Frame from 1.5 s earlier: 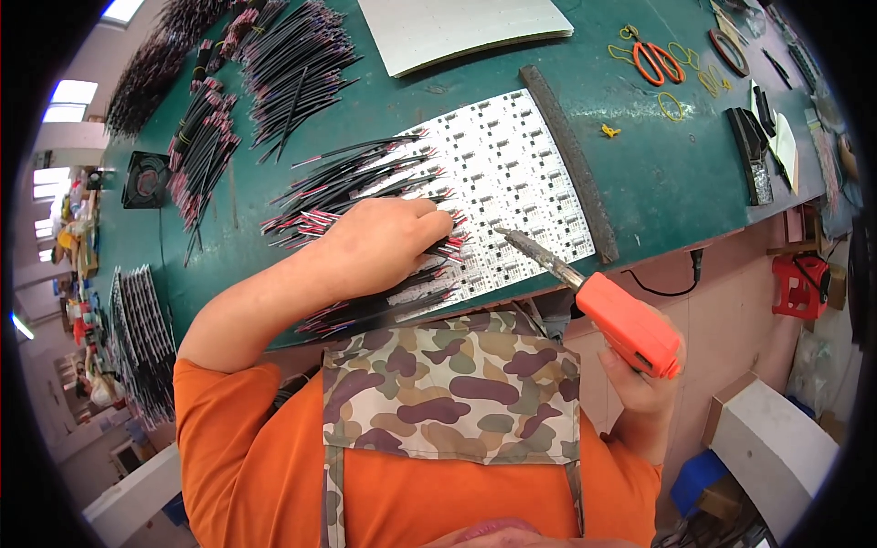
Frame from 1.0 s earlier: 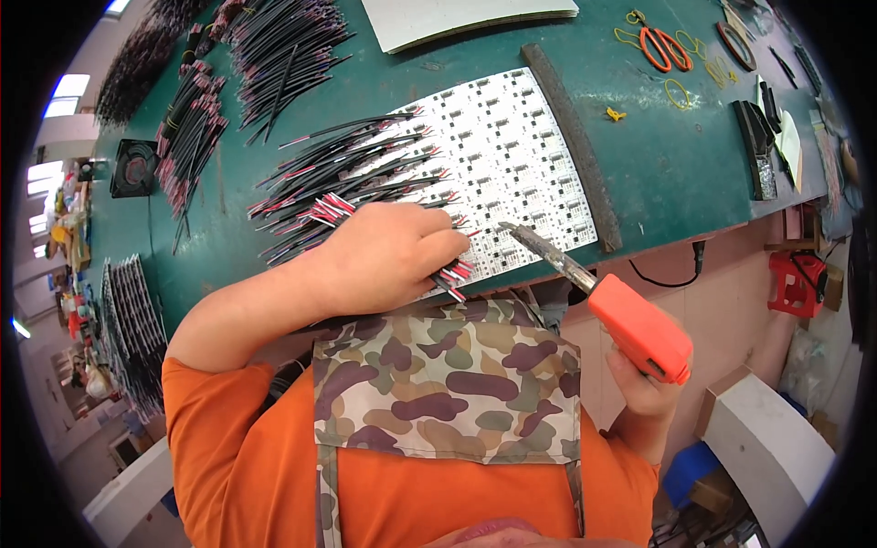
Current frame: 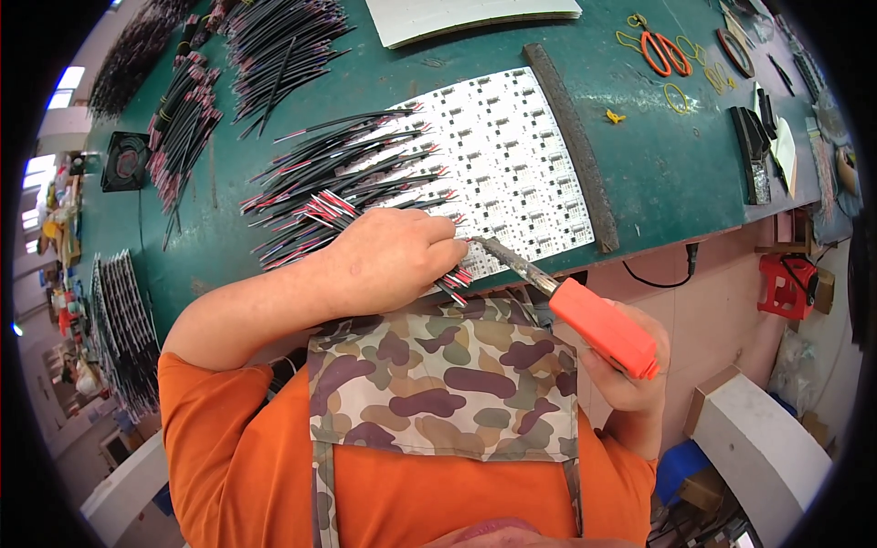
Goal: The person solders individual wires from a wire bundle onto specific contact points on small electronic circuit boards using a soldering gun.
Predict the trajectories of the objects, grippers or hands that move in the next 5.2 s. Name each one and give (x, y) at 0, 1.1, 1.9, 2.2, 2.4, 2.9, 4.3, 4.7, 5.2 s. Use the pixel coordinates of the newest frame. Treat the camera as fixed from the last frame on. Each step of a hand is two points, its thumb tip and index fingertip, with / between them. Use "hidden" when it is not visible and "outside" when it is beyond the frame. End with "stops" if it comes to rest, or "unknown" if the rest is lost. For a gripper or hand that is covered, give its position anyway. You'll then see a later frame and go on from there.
orange soldering gun: (589, 315) (592, 320) (595, 324) (593, 321) (593, 322) (593, 326) (622, 327) (626, 335) (613, 340)
bundle of black wires with red and white tips: (389, 244) (388, 242) (388, 237) (389, 237) (389, 237) (389, 236) (395, 182) (394, 187) (393, 273)
left hand: (436, 268)/(447, 253) (435, 265)/(444, 254) (424, 263)/(462, 249) (425, 261)/(462, 248) (425, 261)/(462, 248) (427, 260)/(463, 250) (448, 213)/(426, 182) (441, 217)/(430, 190) (435, 294)/(453, 277)
right hand: (586, 351)/(601, 304) (585, 357)/(602, 309) (590, 359)/(603, 318) (587, 358)/(604, 309) (586, 358)/(603, 314) (587, 362)/(600, 323) (603, 363)/(628, 322) (605, 369)/(630, 331) (600, 370)/(613, 345)

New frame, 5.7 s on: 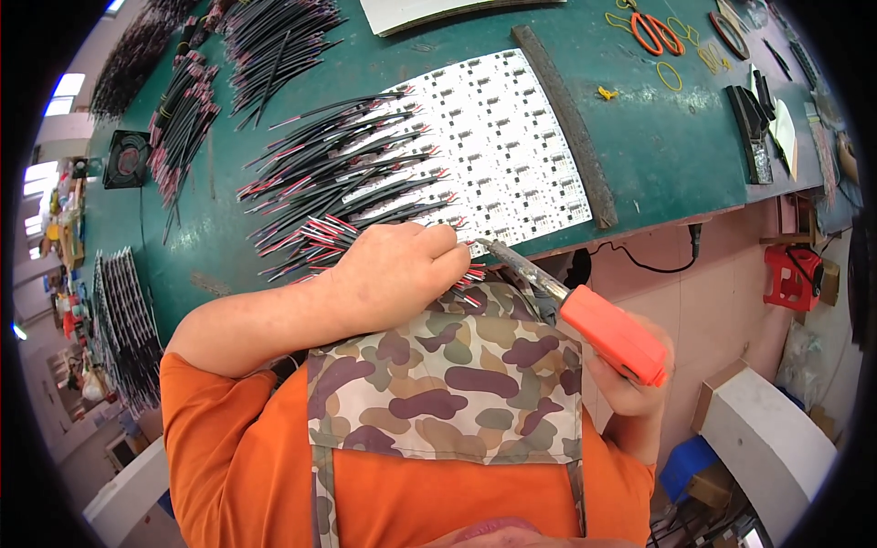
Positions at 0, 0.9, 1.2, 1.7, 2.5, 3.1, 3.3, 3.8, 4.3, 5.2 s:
orange soldering gun: (600, 322) (611, 326) (597, 326) (595, 328) (597, 329) (660, 322) (673, 272) (685, 128) (676, 59) (657, 65)
bundle of black wires with red and white tips: (392, 258) (392, 256) (392, 251) (393, 249) (391, 244) (390, 246) (373, 226) (173, 147) hidden hidden
left hand: (440, 276)/(451, 259) (438, 272)/(444, 261) (438, 269)/(444, 258) (433, 266)/(460, 251) (435, 264)/(444, 255) (437, 264)/(451, 251) (427, 240)/(437, 228) (179, 114)/(169, 120) (194, 144)/(177, 118) (290, 77)/(289, 64)
right hand: (592, 355)/(603, 324) (597, 360)/(616, 315) (590, 361)/(607, 317) (590, 360)/(607, 316) (587, 365)/(606, 318) (628, 356)/(645, 323) (648, 314)/(664, 271) (671, 174)/(675, 125) (662, 95)/(660, 56) (648, 96)/(641, 65)

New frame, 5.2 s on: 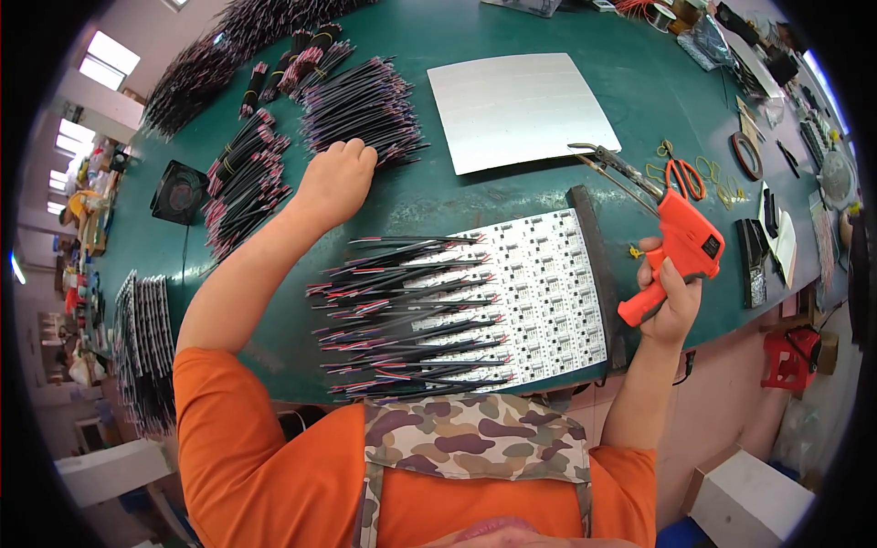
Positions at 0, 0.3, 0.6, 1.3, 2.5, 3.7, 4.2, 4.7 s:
orange soldering gun: (682, 230) (682, 231) (681, 228) (682, 228) (614, 288) (599, 287) (590, 289) (583, 293)
bundle of black wires with blue and pink tips: (363, 158) (362, 157) (344, 150) (338, 173) (438, 240) stops
left hand: (364, 174)/(365, 161) (356, 167)/(358, 158) (354, 158)/(347, 144) (351, 149)/(351, 137) (462, 252)/(472, 240) (458, 250)/(464, 240) (451, 251)/(475, 236) (464, 247)/(468, 241)
right hand: (670, 260)/(670, 226) (667, 260)/(670, 225) (665, 258)/(670, 223) (668, 254)/(670, 226) (605, 334)/(609, 292) (588, 335)/(595, 300) (583, 337)/(589, 300) (580, 334)/(591, 289)

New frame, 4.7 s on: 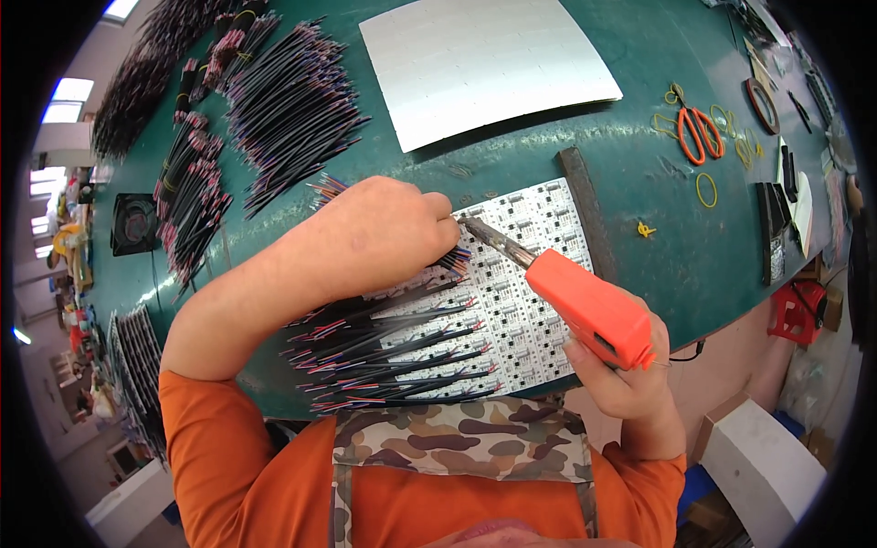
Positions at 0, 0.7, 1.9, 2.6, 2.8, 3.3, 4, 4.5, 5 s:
orange soldering gun: (575, 295) (628, 290) (640, 303) (592, 312) (590, 313) (599, 317) (585, 326) (612, 327) (598, 339)
bundle of black wires with blue and pink tips: (392, 226) (212, 141) (394, 252) (395, 247) (395, 247) (394, 242) (395, 243) (398, 251) (401, 269)
left hand: (424, 239)/(430, 228) (244, 117)/(261, 96) (421, 253)/(441, 223) (434, 264)/(451, 245) (434, 264)/(451, 245) (430, 260)/(450, 243) (431, 265)/(450, 248) (426, 265)/(457, 247) (439, 283)/(460, 266)
right hand: (572, 343)/(585, 292) (608, 344)/(621, 299) (624, 354)/(629, 311) (584, 360)/(595, 310) (583, 361)/(596, 312) (589, 364)/(604, 314) (583, 367)/(593, 323) (596, 375)/(614, 325) (588, 382)/(600, 343)

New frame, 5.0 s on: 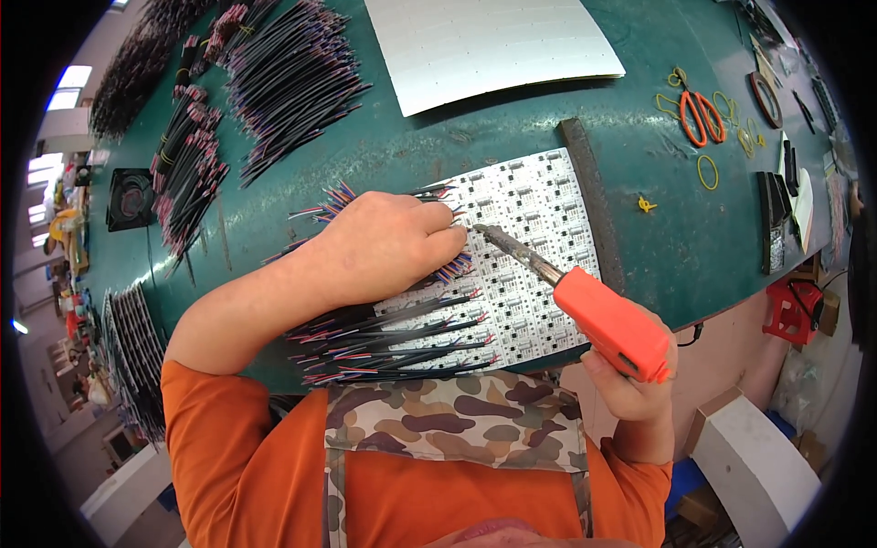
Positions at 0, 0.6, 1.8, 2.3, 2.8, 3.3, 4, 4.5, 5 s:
orange soldering gun: (598, 312) (590, 315) (595, 324) (615, 324) (621, 333) (600, 335) (590, 340) (598, 340) (589, 346)
bundle of black wires with blue and pink tips: (397, 236) (397, 234) (402, 237) (407, 226) (405, 225) (409, 257) stops
left hand: (436, 251)/(458, 234) (436, 251)/(457, 233) (433, 259)/(448, 243) (444, 245)/(461, 222) (442, 238)/(444, 212) (444, 275)/(451, 264) (439, 274)/(464, 256) (441, 277)/(468, 258) (448, 278)/(450, 268)
right hand: (586, 357)/(600, 315) (584, 358)/(595, 315) (586, 367)/(603, 321) (598, 366)/(622, 318) (601, 376)/(624, 332) (589, 376)/(605, 335) (584, 375)/(600, 331) (589, 378)/(602, 341) (580, 382)/(599, 341)

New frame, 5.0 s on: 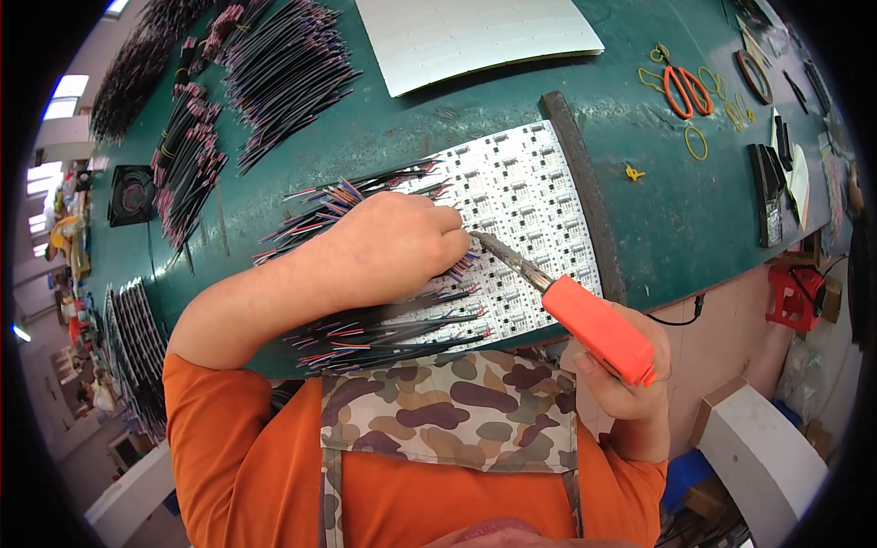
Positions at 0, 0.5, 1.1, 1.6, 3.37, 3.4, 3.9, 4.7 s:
orange soldering gun: (585, 318) (611, 320) (598, 329) (588, 332) (612, 345) (611, 346) (607, 354) (592, 353)
bundle of black wires with blue and pink tips: (403, 230) (408, 234) (403, 258) (401, 257) (412, 257) (412, 258) (412, 277) (412, 277)
left hand: (439, 253)/(441, 244) (424, 247)/(464, 226) (440, 271)/(445, 261) (442, 272)/(461, 253) (442, 275)/(460, 253) (440, 275)/(460, 253) (447, 292)/(458, 282) (452, 296)/(452, 285)
right hand: (579, 357)/(595, 311) (598, 361)/(615, 320) (589, 369)/(600, 331) (584, 368)/(598, 330) (596, 384)/(619, 338) (597, 384)/(620, 339) (593, 390)/(612, 353) (586, 387)/(601, 346)

